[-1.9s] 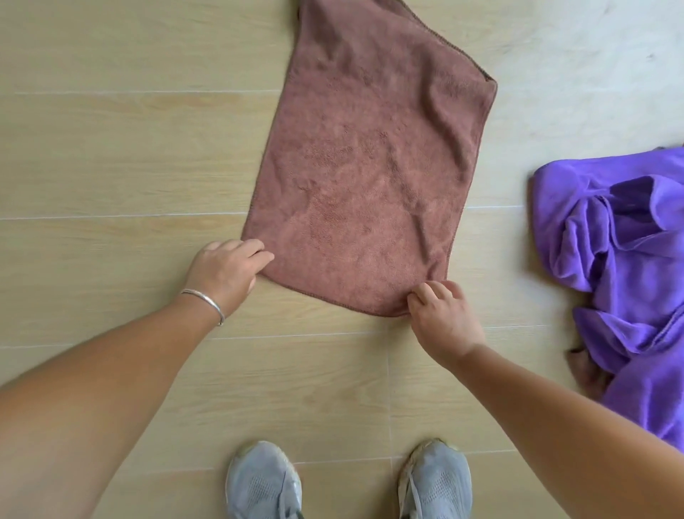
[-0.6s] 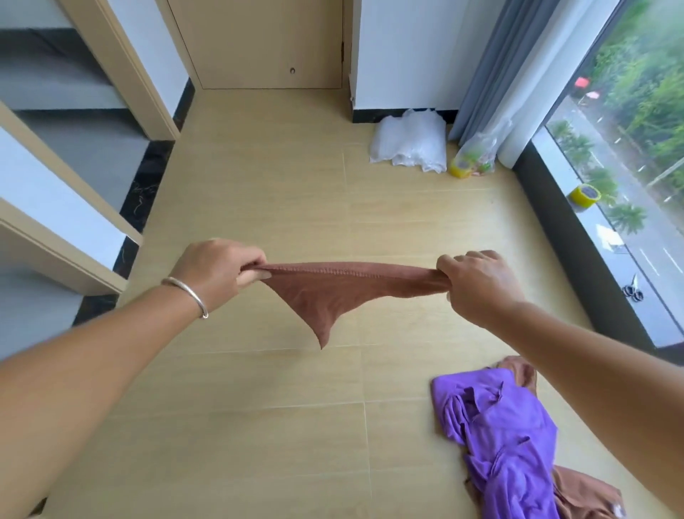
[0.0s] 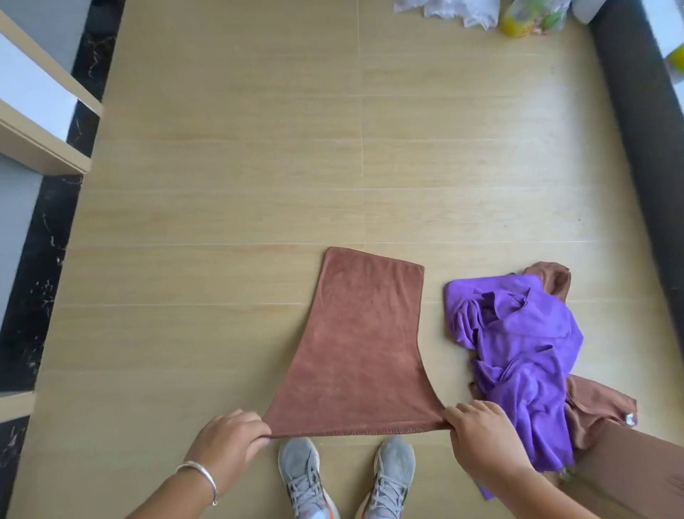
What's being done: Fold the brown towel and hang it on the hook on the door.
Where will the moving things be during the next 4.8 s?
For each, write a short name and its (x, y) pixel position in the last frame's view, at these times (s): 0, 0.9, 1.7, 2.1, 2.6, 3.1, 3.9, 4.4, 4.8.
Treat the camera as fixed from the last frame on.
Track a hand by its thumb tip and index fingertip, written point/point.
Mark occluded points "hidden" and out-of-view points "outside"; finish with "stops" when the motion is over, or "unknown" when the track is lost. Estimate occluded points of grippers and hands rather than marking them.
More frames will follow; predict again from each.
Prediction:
brown towel: (361, 348) (367, 342) (369, 291) (369, 289) (378, 273) hidden hidden hidden hidden
left hand: (274, 434)/(276, 431) (323, 281)/(324, 269) (341, 324)/(344, 299) (324, 329)/(330, 322) (320, 253)/(326, 237) unknown
right hand: (470, 459)/(459, 446) (420, 292)/(424, 281) (386, 336)/(385, 309) (406, 338)/(397, 328) (441, 268)/(439, 250) unknown

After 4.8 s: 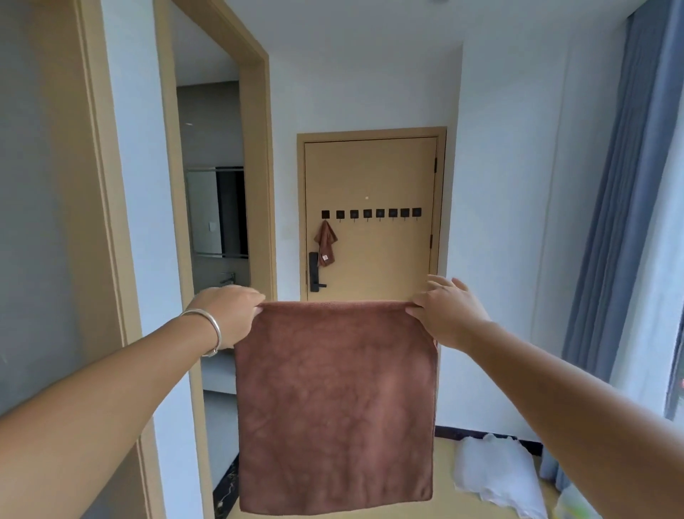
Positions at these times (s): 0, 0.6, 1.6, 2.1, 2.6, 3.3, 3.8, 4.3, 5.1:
brown towel: (337, 405) (342, 319) (318, 280) (332, 261) (326, 250) (332, 245) (339, 236) stops
left hand: (258, 300)/(251, 316) (289, 260)/(285, 270) (288, 241)/(285, 246) (306, 234)/(303, 238) (305, 226)/(305, 229) (315, 224)/(314, 226) (324, 222)/(328, 221) (327, 222)/(330, 220) (337, 222)/(338, 223)
right hand: (407, 304)/(406, 304) (389, 262)/(387, 265) (350, 246)/(350, 247) (357, 237)/(358, 239) (348, 227)/(350, 230) (350, 224)/(351, 227) (353, 220)/(349, 220) (347, 223)/(345, 221) (354, 230)/(354, 229)

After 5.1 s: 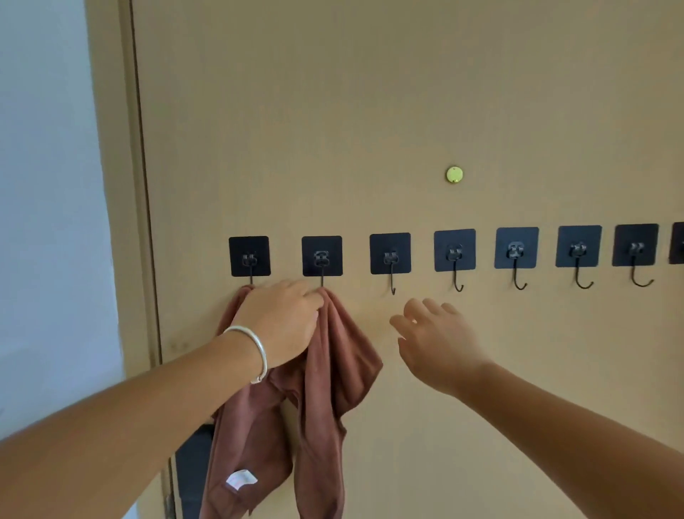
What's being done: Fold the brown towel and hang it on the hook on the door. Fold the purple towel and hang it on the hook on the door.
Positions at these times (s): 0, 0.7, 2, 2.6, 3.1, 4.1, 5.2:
left hand: (315, 306)/(320, 306) outside unknown
right hand: (402, 338)/(400, 331) outside unknown

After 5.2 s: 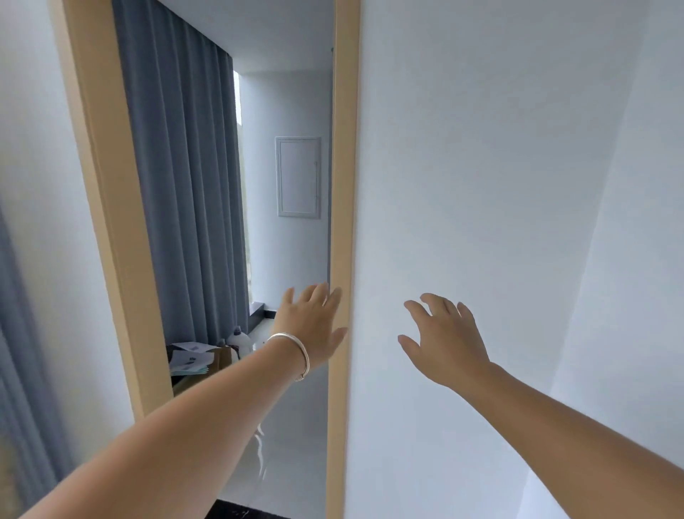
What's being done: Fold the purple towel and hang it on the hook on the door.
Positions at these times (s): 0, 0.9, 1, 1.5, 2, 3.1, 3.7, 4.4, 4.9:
left hand: (346, 322)/(339, 283) (44, 320)/(7, 287) outside outside outside outside outside unknown
right hand: (402, 332)/(407, 300) (121, 299)/(118, 274) (86, 298)/(83, 273) outside outside outside outside unknown

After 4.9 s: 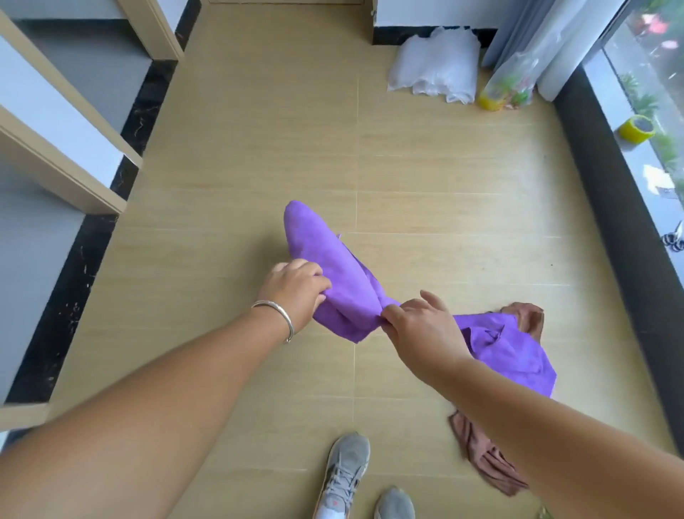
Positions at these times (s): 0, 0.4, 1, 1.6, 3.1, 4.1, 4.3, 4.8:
purple towel: (337, 276) (362, 324) (371, 309) (364, 313) (329, 293) (299, 238) (295, 235) (305, 365)
left hand: (325, 290)/(329, 284) (324, 424)/(323, 410) (391, 385)/(391, 368) (354, 372)/(356, 356) (240, 287)/(241, 297) (155, 150)/(156, 165) (140, 181)/(150, 193) (200, 453)/(215, 436)
right hand: (386, 320)/(389, 321) (382, 442)/(380, 431) (426, 378)/(427, 365) (405, 367)/(403, 348) (424, 263)/(419, 261) (421, 138)/(420, 152) (419, 160)/(417, 171) (423, 414)/(422, 409)

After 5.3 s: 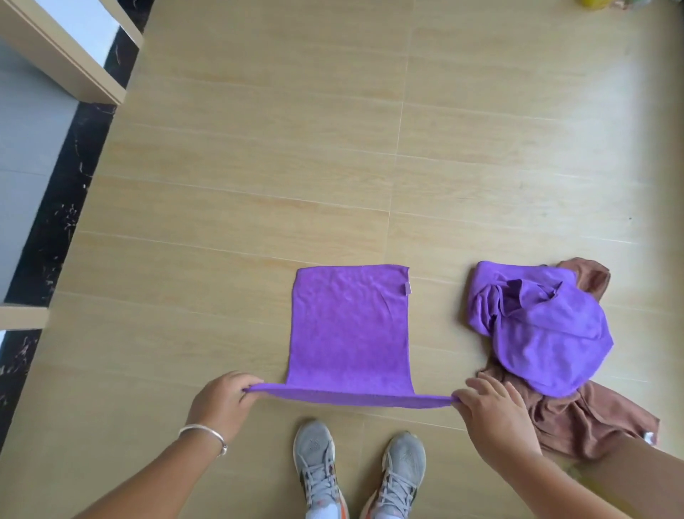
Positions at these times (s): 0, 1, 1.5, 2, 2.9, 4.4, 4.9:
purple towel: (351, 342) (351, 325) (356, 271) (356, 275) (418, 214) hidden hidden
left hand: (259, 394)/(266, 392) (326, 333)/(329, 308) (333, 279)/(335, 258) (313, 321)/(316, 310) (278, 136)/(286, 144) unknown
right hand: (457, 411)/(457, 408) (371, 332)/(375, 311) (375, 285)/(377, 262) (392, 332)/(389, 315) (579, 163)/(570, 132) unknown

